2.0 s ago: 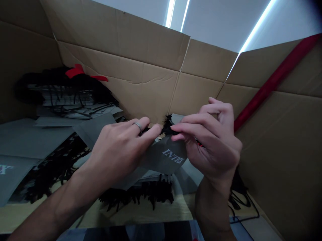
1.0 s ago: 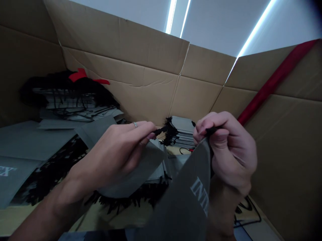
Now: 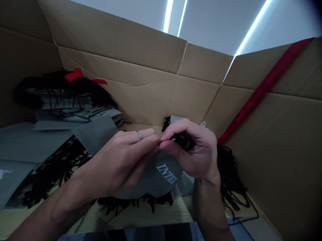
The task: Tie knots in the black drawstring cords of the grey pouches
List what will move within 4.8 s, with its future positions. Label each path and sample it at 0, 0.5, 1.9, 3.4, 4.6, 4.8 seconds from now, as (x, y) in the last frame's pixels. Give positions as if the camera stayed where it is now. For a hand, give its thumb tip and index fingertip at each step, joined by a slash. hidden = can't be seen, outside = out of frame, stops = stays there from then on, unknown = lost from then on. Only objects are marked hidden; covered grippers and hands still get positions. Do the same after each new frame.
grey INTEX drawstring pouch: (158, 177) (164, 197) (172, 186) (218, 163) (183, 192) (182, 191)
grey INTEX drawstring pouch: (128, 190) (124, 196) (130, 152) (131, 164) (153, 190) (151, 194)
left hand: (153, 148)/(157, 158) (150, 146)/(157, 159) (137, 132)/(136, 130) (156, 138)/(152, 138) (172, 153)/(169, 160) (170, 154)/(170, 155)
right hand: (152, 150)/(162, 144) (162, 154)/(163, 139) (150, 146)/(159, 146) (194, 148)/(197, 141) (174, 138)/(173, 139) (173, 135)/(174, 134)

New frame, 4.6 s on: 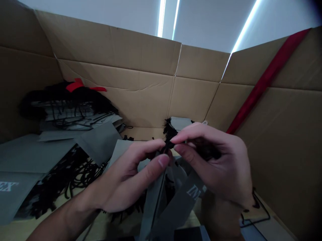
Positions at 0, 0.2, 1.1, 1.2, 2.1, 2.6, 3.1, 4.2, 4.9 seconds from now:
grey INTEX drawstring pouch: (182, 199) (182, 198) (191, 205) (171, 206) (169, 194) (175, 190) (183, 187) (183, 185) (178, 183)
grey INTEX drawstring pouch: (153, 197) (152, 202) (108, 227) (107, 229) (138, 205) (139, 210) (152, 206) (157, 203) (142, 206)
left hand: (170, 158)/(168, 165) (170, 159)/(170, 160) (166, 158)/(157, 179) (166, 158)/(164, 172) (160, 147)/(160, 161) (164, 155)/(169, 161) (171, 156)/(164, 143) (161, 148)/(163, 148) (157, 148)/(161, 151)
right hand: (171, 143)/(171, 145) (171, 140)/(171, 139) (160, 153)/(167, 148) (155, 152)/(166, 152) (165, 157)/(161, 156) (169, 152)/(164, 155) (167, 151)/(163, 153) (168, 149)/(164, 150) (168, 146)/(167, 146)

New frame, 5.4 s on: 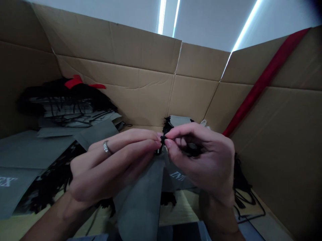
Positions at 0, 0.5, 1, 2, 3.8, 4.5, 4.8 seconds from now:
grey INTEX drawstring pouch: (175, 178) (180, 195) (179, 196) (166, 185) (164, 183) (168, 194) (167, 200)
grey INTEX drawstring pouch: (141, 199) (139, 200) (151, 184) (141, 175) hidden (145, 193) (142, 196)
left hand: (152, 154)/(162, 149) (163, 145)/(164, 148) (172, 144)/(153, 134) (158, 137)/(159, 142) unknown
right hand: (166, 141)/(165, 143) (159, 153)/(176, 155) (161, 147)/(163, 144) (164, 141)/(165, 139) (165, 145)/(165, 146) (161, 151)/(161, 150) (160, 151)/(161, 150)

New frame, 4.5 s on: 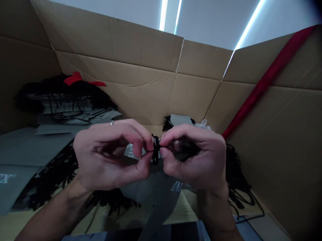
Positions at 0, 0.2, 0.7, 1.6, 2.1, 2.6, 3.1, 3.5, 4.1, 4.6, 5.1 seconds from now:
grey INTEX drawstring pouch: (167, 194) (166, 201) (168, 191) (160, 179) (170, 189) (168, 194) (164, 189) (167, 202) (162, 190) (161, 190) (163, 197)
grey INTEX drawstring pouch: (143, 193) (140, 195) (142, 183) (135, 187) (143, 181) (137, 188) (137, 190) (137, 191) (136, 190) (134, 188) (136, 193)
left hand: (155, 151)/(141, 160) (152, 150)/(134, 156) (154, 144)/(147, 154) (157, 150)/(153, 154) (159, 146)/(152, 151) (186, 178)/(161, 159) unknown
right hand: (161, 150)/(160, 148) (159, 149)/(160, 149) (162, 148)/(164, 144) (161, 141)/(161, 142) (166, 146)/(165, 145) (164, 149)/(162, 147) (164, 151)/(162, 151) (163, 153)/(161, 152) (163, 149)/(162, 146) (162, 150)/(162, 147) (161, 147)/(167, 146)

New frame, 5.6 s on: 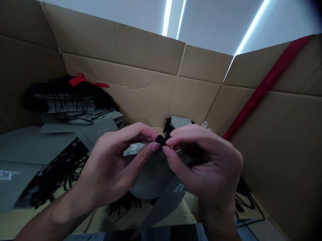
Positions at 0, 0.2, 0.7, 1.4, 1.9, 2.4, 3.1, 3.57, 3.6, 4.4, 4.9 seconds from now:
grey INTEX drawstring pouch: (169, 197) (184, 205) (181, 206) (189, 191) (184, 187) (187, 188) (179, 198) (184, 204) (184, 203) (185, 188) (184, 196)
grey INTEX drawstring pouch: (148, 179) (151, 194) (133, 209) (130, 207) (128, 209) (120, 209) (129, 210) (118, 216) (118, 216) (128, 203) (128, 207)
left hand: (160, 143)/(162, 147) (158, 148)/(158, 156) (164, 156)/(169, 146) (161, 150)/(161, 148) (159, 151)/(163, 152) (161, 154)/(162, 165) (164, 156)/(168, 159) (162, 167)/(149, 183) (161, 167)/(149, 183) (158, 147)/(155, 163) (161, 152)/(147, 170)
right hand: (165, 151)/(168, 151) (167, 151)/(170, 146) (168, 152)/(170, 153) (164, 151)/(166, 144) (161, 152)/(169, 149) (160, 155)/(173, 149) (152, 166)/(160, 153) (153, 182)/(162, 165) (154, 182)/(162, 164) (161, 151)/(168, 141) (154, 167)/(161, 147)

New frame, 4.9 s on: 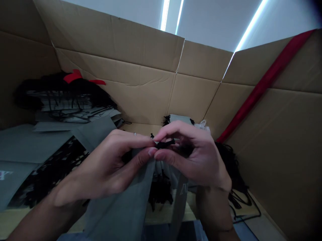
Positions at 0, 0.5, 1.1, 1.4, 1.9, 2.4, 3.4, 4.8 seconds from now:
grey INTEX drawstring pouch: (179, 195) (181, 196) (186, 191) (179, 184) (176, 187) (173, 195) (177, 183) (188, 193)
grey INTEX drawstring pouch: (121, 208) (101, 216) (119, 204) (116, 207) (124, 203) (127, 203) (134, 205) (119, 202)
left hand: (157, 150)/(142, 169) (160, 165)/(134, 182) (152, 140)/(146, 166) (160, 146)/(151, 162) (161, 144)/(161, 153) unknown
right hand: (149, 166)/(156, 145) (150, 189)/(158, 164) (155, 166)/(162, 138) (153, 154)/(164, 144) (155, 153)/(162, 148) (152, 153)/(159, 148) (164, 143)/(171, 145) (191, 136)/(184, 149)

